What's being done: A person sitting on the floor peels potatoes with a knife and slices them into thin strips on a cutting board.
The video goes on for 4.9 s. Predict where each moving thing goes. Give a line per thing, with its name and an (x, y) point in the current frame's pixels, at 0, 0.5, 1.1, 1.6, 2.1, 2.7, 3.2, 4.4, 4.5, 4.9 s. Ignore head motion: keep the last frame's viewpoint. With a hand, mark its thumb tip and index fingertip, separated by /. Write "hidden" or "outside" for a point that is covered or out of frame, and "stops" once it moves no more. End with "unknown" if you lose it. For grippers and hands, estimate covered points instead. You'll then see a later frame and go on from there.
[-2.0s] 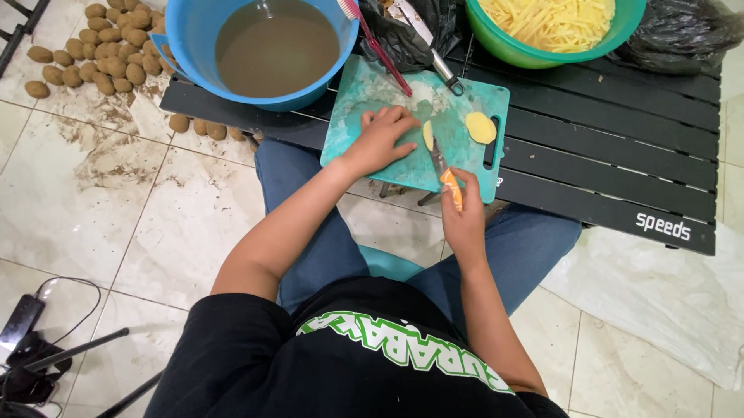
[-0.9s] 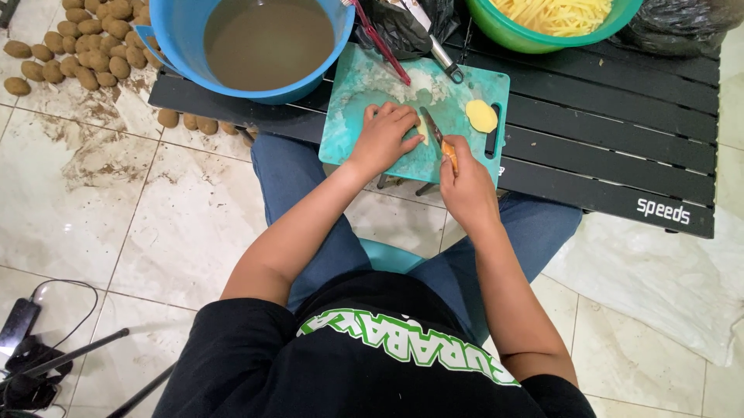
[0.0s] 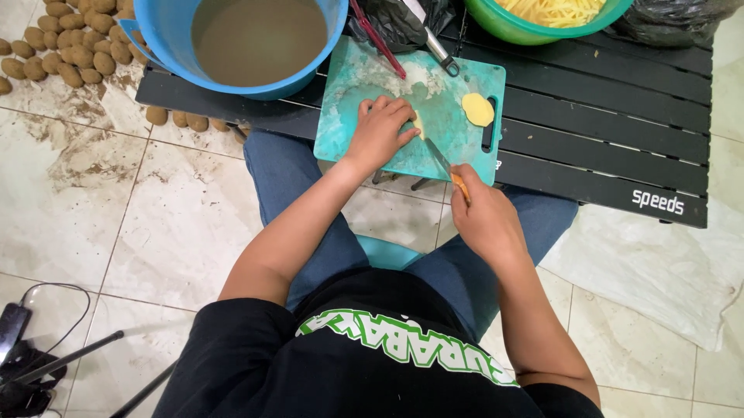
orange-handled knife: (449, 170) (445, 138) (443, 148) (444, 145) (449, 138) (446, 144) (456, 168) (466, 153) (470, 151) (481, 157)
narrow potato piece in strips: (418, 125) (422, 128) (424, 134) (423, 135) (421, 127) (423, 130) (422, 128) (408, 141) stops
left hand: (416, 130)/(411, 121) (415, 130)/(413, 125) (417, 127)/(413, 125) (428, 147)/(414, 131) (413, 130)/(411, 121) (416, 130)/(413, 125) (415, 128)/(412, 125) (421, 126)/(416, 108) (413, 135)/(412, 113) (408, 149)/(396, 143)
right hand: (458, 191)/(452, 172) (454, 156)/(448, 138) (451, 165)/(445, 149) (452, 167)/(445, 148) (459, 156)/(453, 137) (456, 161)/(449, 143) (467, 188)/(458, 169) (481, 162)/(477, 146) (485, 161)/(481, 146) (495, 168)/(492, 152)

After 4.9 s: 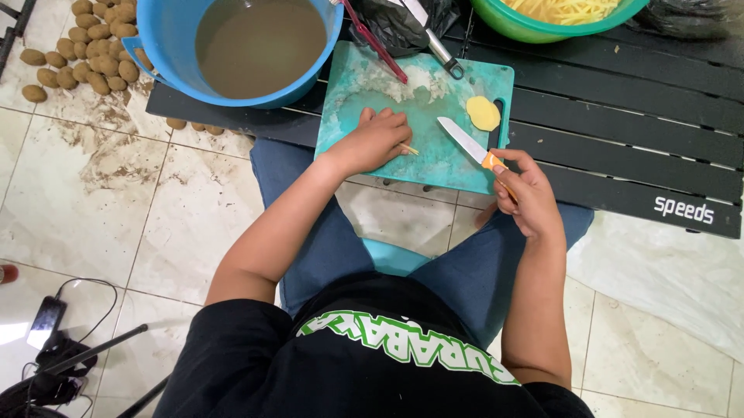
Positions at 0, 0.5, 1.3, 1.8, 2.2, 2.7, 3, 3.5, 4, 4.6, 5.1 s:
orange-handled knife: (482, 157) (458, 185) (452, 172) (512, 143) (503, 145) (502, 148) (504, 146) (543, 143) (520, 152) (456, 161) (455, 144)
narrow potato piece in strips: (407, 147) (399, 143) (404, 128) (454, 52) outside hidden hidden hidden hidden hidden hidden
large potato slice: (482, 113) (482, 113) (482, 113) (482, 113) (482, 113) (482, 113) (482, 113) (482, 113) (477, 114) (429, 134) (429, 135)
left hand: (408, 151)/(397, 146) (401, 150)/(387, 147) (407, 136)/(402, 130) (449, 60)/(451, 63) outside outside outside (477, 109)/(487, 88) (458, 125)/(456, 114) (423, 149)/(422, 135) (425, 145)/(422, 131)
right hand: (497, 168)/(494, 151) (477, 198)/(471, 180) (466, 185)/(462, 165) (526, 161)/(524, 141) (519, 162)/(513, 145) (517, 164)/(510, 146) (521, 164)/(514, 146) (556, 163)/(555, 147) (528, 169)/(534, 154) (459, 180)/(463, 158) (459, 161)/(456, 143)

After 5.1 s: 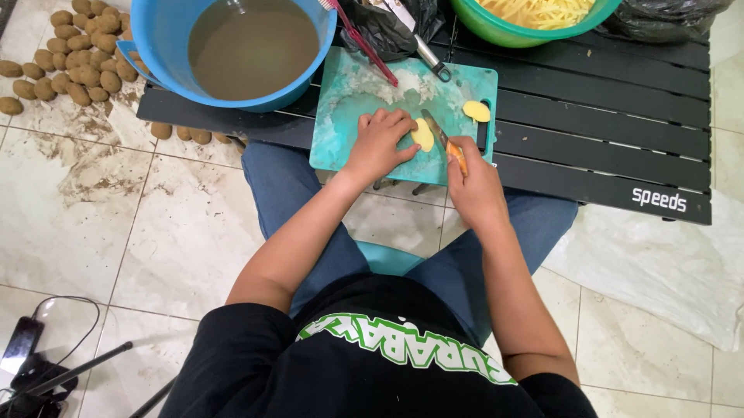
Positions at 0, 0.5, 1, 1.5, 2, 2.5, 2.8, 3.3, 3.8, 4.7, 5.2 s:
orange-handled knife: (448, 144) (446, 146) (463, 174) (445, 136) (452, 161) (456, 141) (442, 140) (446, 159) (461, 180) (441, 147) (458, 180)
right hand: (452, 160)/(448, 142) (456, 167)/(450, 151) (474, 194)/(468, 177) (454, 152)/(450, 138) (463, 181)/(457, 167) (467, 162)/(463, 147) (448, 158)/(442, 141) (458, 180)/(453, 166) (474, 202)/(468, 187) (452, 169)/(446, 157) (469, 204)/(464, 187)

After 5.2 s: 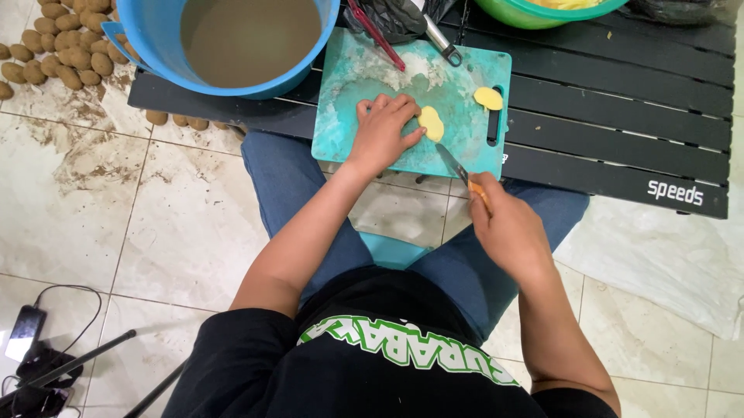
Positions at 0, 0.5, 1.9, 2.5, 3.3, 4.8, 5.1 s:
orange-handled knife: (464, 175) (442, 131) (455, 145) (443, 136) (450, 164) (467, 142) (474, 136)
large potato slice: (431, 123) (429, 124) (430, 123) (430, 125) (430, 120) (422, 115) (447, 16)
left hand: (421, 132)/(417, 119) (418, 127)/(415, 121) (416, 125)/(415, 121) (417, 124)/(412, 122) (417, 123)/(412, 120) (439, 105)/(439, 113) (460, 4)/(469, 8)
right hand: (475, 200)/(470, 182) (453, 149)/(448, 132) (466, 171)/(460, 152) (453, 154)/(448, 138) (461, 188)/(455, 172) (487, 152)/(480, 134) (496, 150)/(486, 134)

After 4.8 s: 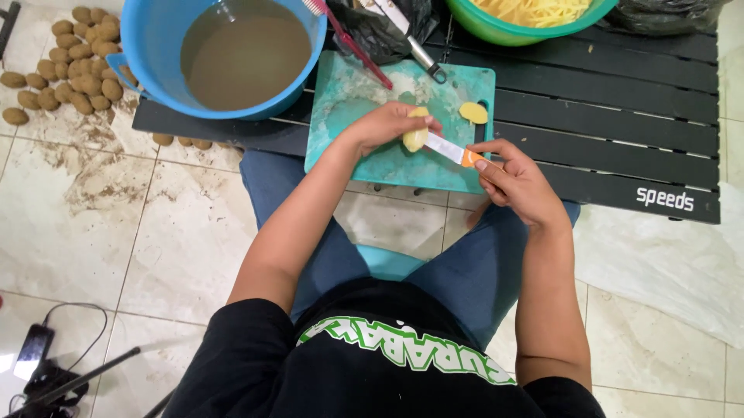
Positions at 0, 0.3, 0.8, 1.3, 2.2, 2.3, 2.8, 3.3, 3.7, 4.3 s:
orange-handled knife: (459, 154) (467, 149) (440, 114) (445, 112) (446, 116) (445, 116) (448, 115) (446, 114) (449, 115) (536, 114)
large potato slice: (416, 129) (438, 35) outside hidden hidden hidden hidden hidden hidden hidden
left hand: (432, 120)/(433, 127) (449, 24)/(459, 27) outside (520, 11)/(520, 6) outside outside (498, 32)/outside outside outside outside
right hand: (479, 164)/(472, 147) (488, 162)/(479, 147) (449, 138)/(450, 119) (452, 137)/(454, 118) (452, 139)/(455, 120) (452, 139)/(455, 120) (454, 138)/(456, 119) (456, 134)/(452, 115) (459, 132)/(455, 113) (532, 136)/(543, 120)

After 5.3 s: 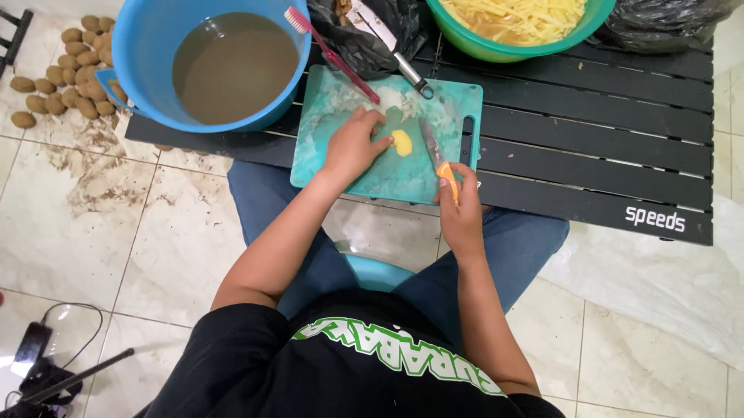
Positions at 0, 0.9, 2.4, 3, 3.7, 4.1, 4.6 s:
orange-handled knife: (439, 163) (431, 157) (433, 153) (430, 155) (450, 188) (436, 159) (428, 154)
left hand: (393, 144)/(383, 126) (414, 161)/(412, 144) (414, 155)/(408, 140) (415, 161)/(411, 140) (413, 159)/(409, 141) stops
right hand: (446, 181)/(448, 165) (438, 175)/(436, 164) (443, 168)/(438, 156) (441, 171)/(437, 160) (460, 206)/(456, 192) (443, 175)/(439, 163) (436, 167)/(431, 156)

